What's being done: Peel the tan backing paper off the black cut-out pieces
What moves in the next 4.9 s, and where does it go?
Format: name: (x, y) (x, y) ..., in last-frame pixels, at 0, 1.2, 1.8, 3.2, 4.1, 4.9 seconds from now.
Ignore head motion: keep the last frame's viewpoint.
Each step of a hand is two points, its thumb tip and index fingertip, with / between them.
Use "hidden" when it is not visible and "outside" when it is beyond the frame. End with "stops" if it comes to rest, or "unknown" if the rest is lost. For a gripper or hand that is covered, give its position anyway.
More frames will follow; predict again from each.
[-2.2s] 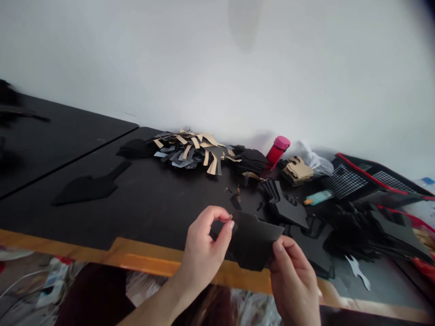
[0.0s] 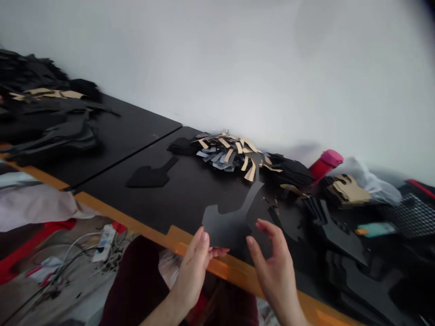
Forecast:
dark grey cut-out piece: (228, 226) (269, 231) (271, 234) (284, 233) (236, 227) (234, 225)
black fabric cut-out: hidden hidden (210, 217) (239, 233) (234, 228) (234, 228)
black fabric cut-out: (151, 177) (208, 212) (205, 200) (174, 200) stops
left hand: (206, 231)/(215, 226) (210, 227)/(217, 227) (198, 204)/(204, 204) (238, 246)/(241, 230) (221, 227)/(225, 220) (219, 231)/(223, 219)
right hand: (251, 240)/(255, 227) (285, 239)/(287, 235) (287, 241)/(288, 237) (298, 242)/(299, 241) (254, 231)/(251, 229) (251, 228)/(246, 222)

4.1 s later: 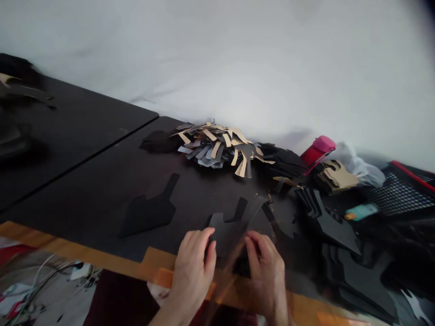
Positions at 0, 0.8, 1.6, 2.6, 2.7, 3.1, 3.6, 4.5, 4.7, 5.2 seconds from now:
black fabric cut-out: (235, 254) (235, 254) (235, 254) (235, 254) (235, 254) (235, 254) (235, 254) (235, 254) (235, 254) (227, 237)
right hand: (249, 240)/(246, 236) (245, 236)/(240, 228) (245, 234)/(239, 228) (245, 232)/(239, 228) (245, 232)/(239, 228) (243, 232)/(239, 230) (240, 234)/(239, 231) (239, 215)/(243, 196) (240, 211)/(244, 197) (243, 199)/(247, 199)

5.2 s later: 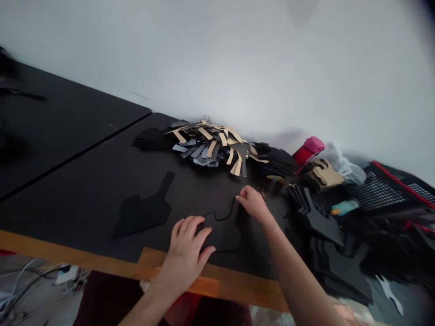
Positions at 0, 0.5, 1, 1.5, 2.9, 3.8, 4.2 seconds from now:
dark grey cut-out piece: (223, 234) (232, 256) (227, 254) (233, 254) hidden hidden hidden
black fabric cut-out: (223, 235) (232, 256) (226, 251) (226, 248) hidden hidden hidden
black fabric cut-out: (143, 213) (143, 213) (143, 213) (143, 213) (147, 211) (206, 230) (205, 235)
dark grey cut-out piece with tan backing: (242, 150) (242, 150) (242, 150) (242, 150) (242, 150) (244, 149) (250, 164)
left hand: (208, 242)/(212, 232) (214, 237)/(215, 230) (209, 232)/(212, 228) (217, 250)/(210, 229) (142, 230)/(144, 218) (194, 250)/(201, 243) (191, 252)/(203, 241)
right hand: (238, 197)/(242, 197) (252, 197)/(253, 192) (244, 238)/(241, 233) (242, 254)/(243, 230) (300, 252)/(299, 241) (244, 153)/(246, 152) (258, 174)/(257, 180)

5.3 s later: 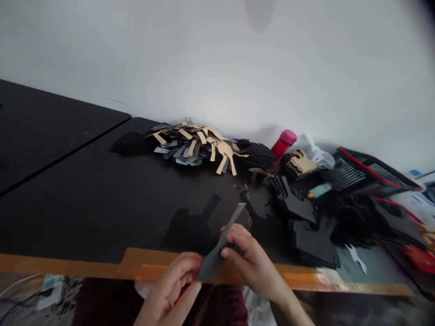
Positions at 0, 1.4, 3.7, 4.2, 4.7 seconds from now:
dark grey cut-out piece with tan backing: (216, 256) (209, 244) hidden hidden (352, 259)
left hand: (199, 276)/(200, 258) (207, 259)/(209, 269) unknown
right hand: (224, 249)/(223, 252) (214, 269)/(212, 258) unknown

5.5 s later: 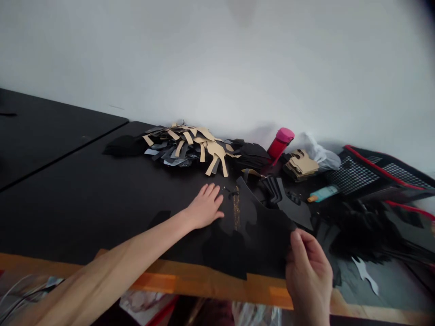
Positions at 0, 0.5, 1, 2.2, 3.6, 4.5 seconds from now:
dark grey cut-out piece with tan backing: (271, 231) (219, 247) (226, 248) (225, 247) stops
left hand: (227, 216)/(228, 203) (207, 248)/(209, 241) (211, 248)/(215, 235) (212, 244)/(217, 236) (210, 246)/(217, 237) (200, 256)/(209, 239)
right hand: (294, 233)/(292, 233) (240, 274)/(242, 252) (244, 258)/(242, 252) (242, 255)/(240, 249) (235, 234)/(225, 223) (239, 274)/(236, 256)

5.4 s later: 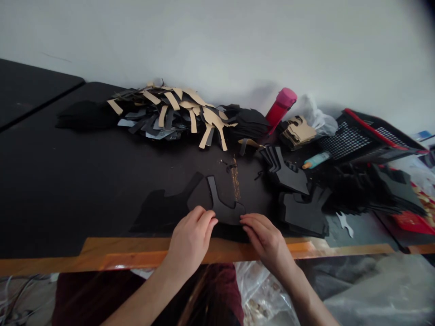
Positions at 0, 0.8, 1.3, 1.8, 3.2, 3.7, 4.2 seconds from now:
left hand: (212, 221)/(214, 219) (207, 227)/(213, 214) (213, 225)/(215, 222) (209, 227)/(213, 212) stops
right hand: (249, 227)/(240, 222) (252, 212)/(248, 208) (258, 222)/(241, 218) (254, 232)/(234, 227) (252, 240)/(233, 232) stops

